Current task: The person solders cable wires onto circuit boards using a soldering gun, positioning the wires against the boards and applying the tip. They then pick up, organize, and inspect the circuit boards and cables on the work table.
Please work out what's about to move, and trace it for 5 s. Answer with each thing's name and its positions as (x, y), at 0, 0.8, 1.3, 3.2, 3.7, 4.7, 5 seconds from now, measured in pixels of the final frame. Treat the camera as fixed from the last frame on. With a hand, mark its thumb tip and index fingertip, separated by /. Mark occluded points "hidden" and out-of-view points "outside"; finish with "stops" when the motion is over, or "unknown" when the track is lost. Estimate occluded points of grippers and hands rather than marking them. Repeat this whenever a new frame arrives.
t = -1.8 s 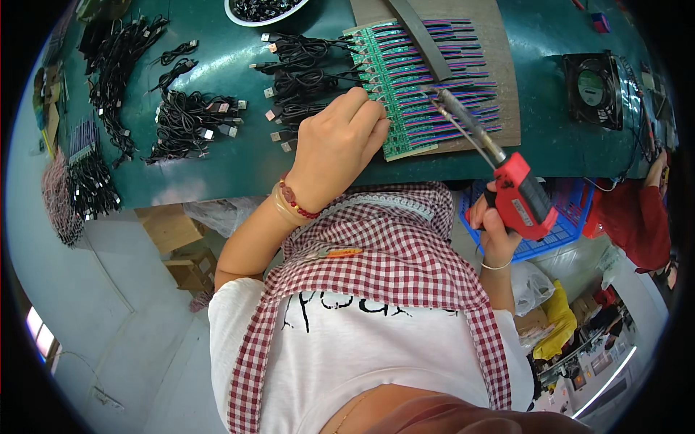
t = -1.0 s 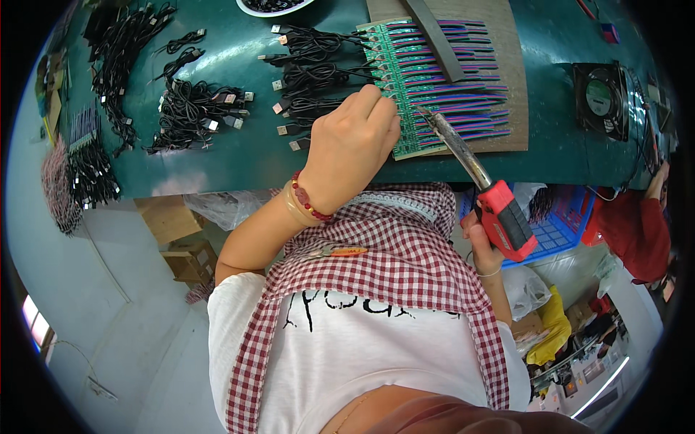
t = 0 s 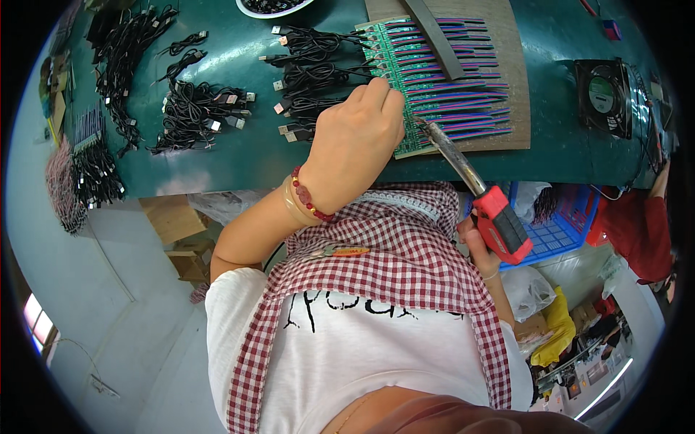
red soldering gun: (495, 213) (525, 203) (540, 189) (560, 144) (559, 144) (562, 139) (561, 132)
coiled black USB cable: (304, 130) (309, 140) (312, 146) stops
bunch of black USB cables: (223, 102) (223, 102) (223, 104) (271, 123) (266, 129) (241, 103) (210, 94)
left hand: (393, 114)/(388, 112) (363, 122)/(362, 106) (199, 101)/(202, 85) (239, 102)/(246, 92) (248, 148)/(254, 137) (216, 57)/(219, 41) (275, 95)/(262, 72)
right hand: (462, 232)/(469, 217) (493, 221)/(499, 191) (508, 208)/(511, 177) (522, 167)/(524, 134) (520, 168)/(522, 130) (526, 161)/(527, 131) (525, 155)/(527, 124)

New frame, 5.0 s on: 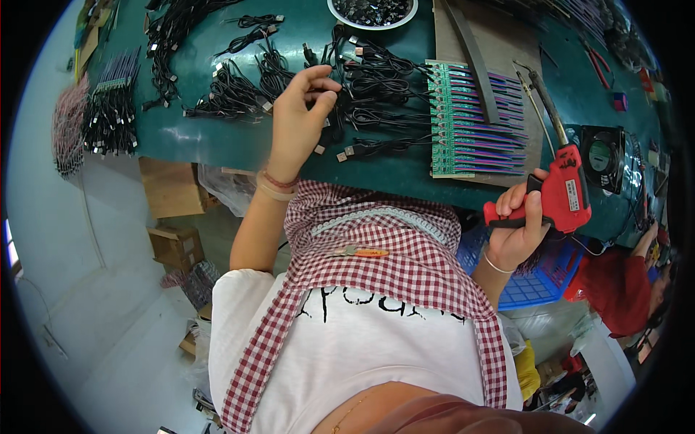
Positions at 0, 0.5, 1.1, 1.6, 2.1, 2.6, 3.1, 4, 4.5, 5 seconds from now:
red soldering gun: (565, 178) (562, 181) (555, 171) (523, 149) (524, 155) (540, 149) (520, 151) (526, 221) (496, 244) (502, 249)
coiled black USB cable: (335, 114) (325, 103) (348, 106) (412, 179) (411, 179) (416, 177) (420, 183) (347, 150) stops
left hand: (334, 97)/(327, 73) (321, 88)/(309, 67) (344, 87)/(347, 94) (441, 173)/(435, 178) (440, 182)/(432, 180) (438, 177)/(439, 170) (443, 183)/(443, 177) (427, 149)/(429, 145) stops
right hand: (534, 192)/(539, 169) (532, 195)/(535, 170) (514, 190)/(524, 160) (456, 179)/(490, 136) (466, 185)/(491, 149) (487, 172)/(495, 157) (465, 180)/(478, 158) (496, 235)/(502, 212) (468, 256)/(474, 243) (471, 259)/(479, 248)

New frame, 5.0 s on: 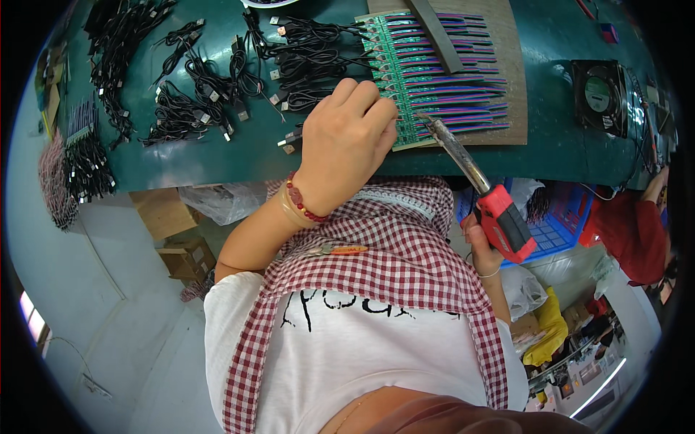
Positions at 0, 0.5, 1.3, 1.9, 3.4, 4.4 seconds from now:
right hand: (466, 228)/(473, 213) (461, 229)/(467, 217) (464, 228)/(472, 214) (464, 228)/(478, 199) (461, 232)/(467, 219) (467, 228)/(471, 213)

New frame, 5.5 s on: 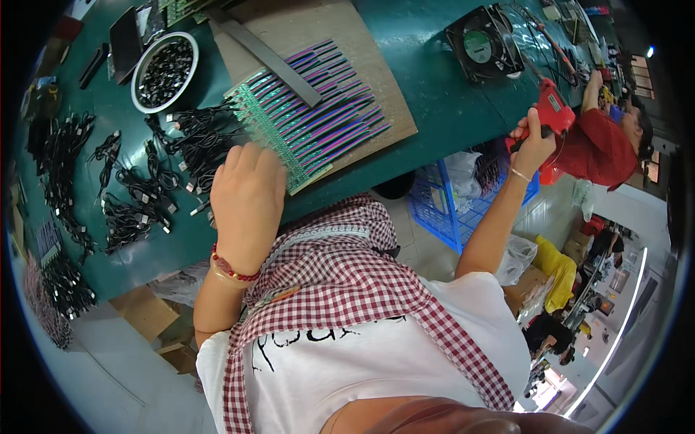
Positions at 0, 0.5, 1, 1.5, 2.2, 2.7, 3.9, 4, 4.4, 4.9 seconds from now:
red soldering gun: (552, 106) (570, 128) (572, 141) (521, 115) (346, 121) (355, 120) (413, 146) (430, 154) (433, 198) (438, 183)
coiled black USB cable: (206, 204) (240, 176) (240, 176) hidden hidden hidden hidden hidden hidden hidden
coiled black USB cable: hidden hidden (169, 153) (201, 187) (295, 200) (290, 207) (222, 213) stops
left hand: (277, 169)/(273, 172) (193, 159)/(188, 146) (164, 147)/(152, 147) (211, 161)/(208, 160) (313, 199)/(305, 192) (309, 192)/(302, 192) (296, 179)/(292, 173) (295, 174)/(293, 170) (294, 173)/(290, 172) (305, 182)/(298, 182)
right hand: (536, 113)/(537, 111) (552, 121)/(551, 113) (554, 137)/(550, 120) (468, 138)/(479, 104) (333, 183)/(334, 163) (324, 181)/(323, 164) (376, 187)/(379, 155) (399, 189)/(399, 160) (414, 229)/(410, 202) (399, 221)/(403, 188)

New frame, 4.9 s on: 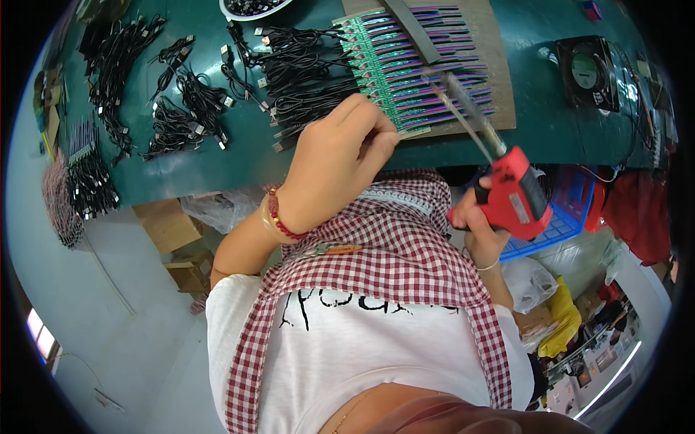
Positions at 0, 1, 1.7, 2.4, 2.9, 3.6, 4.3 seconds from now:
red soldering gun: (513, 184) (484, 115) (472, 107) (473, 101) (525, 173) (486, 206) (484, 209)
coiled black USB cable: (289, 141) (365, 167) (314, 148) (317, 148) (288, 142) stops
left hand: (388, 137)/(382, 135) (406, 166)/(397, 162) (393, 162)/(391, 159) (395, 160)/(395, 155) (375, 122)/(372, 121) stops
right hand: (464, 209)/(478, 177) (414, 172)/(436, 115) (412, 169)/(423, 130) (417, 150)/(436, 111) (492, 193)/(491, 162) (455, 227)/(460, 214) (454, 230)/(459, 218)

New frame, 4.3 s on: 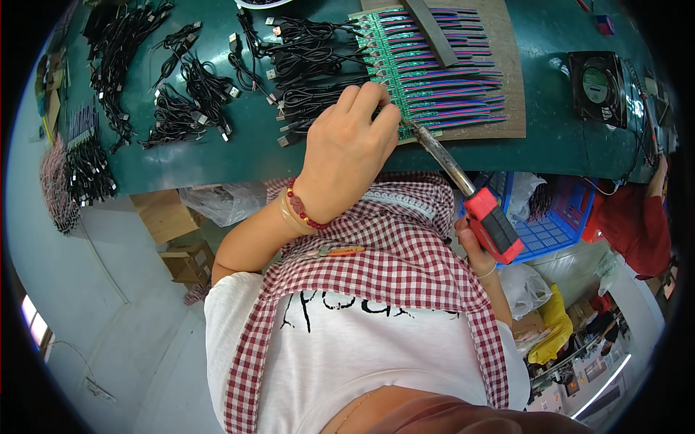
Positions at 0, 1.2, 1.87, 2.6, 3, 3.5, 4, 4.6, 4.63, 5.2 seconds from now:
red soldering gun: (486, 215) (495, 216) (493, 217) (492, 219) (488, 220) (493, 222) (532, 205) (543, 183) (543, 175) (495, 100)
coiled black USB cable: (296, 136) (298, 134) (298, 135) (297, 135) (297, 135) (297, 136) (357, 133) stops
coiled black USB cable: (241, 64) (241, 64) (241, 64) (241, 64) (241, 64) (241, 64) (241, 67) (347, 90) (341, 114) (383, 158)
left hand: (385, 123)/(385, 121) (387, 126)/(388, 118) (386, 123)/(384, 121) (386, 123)/(387, 116) (388, 123)/(390, 114) (388, 123)/(390, 114) (249, 83)/(256, 72) (339, 92)/(348, 81) (351, 96)/(360, 84) (401, 148)/(389, 140)
right hand: (455, 234)/(461, 223) (459, 234)/(464, 221) (459, 234)/(462, 223) (461, 237)/(464, 225) (456, 238)/(461, 228) (460, 237)/(464, 226) (503, 219)/(507, 190) (501, 201)/(509, 163) (498, 194)/(508, 155) (428, 143)/(441, 114)

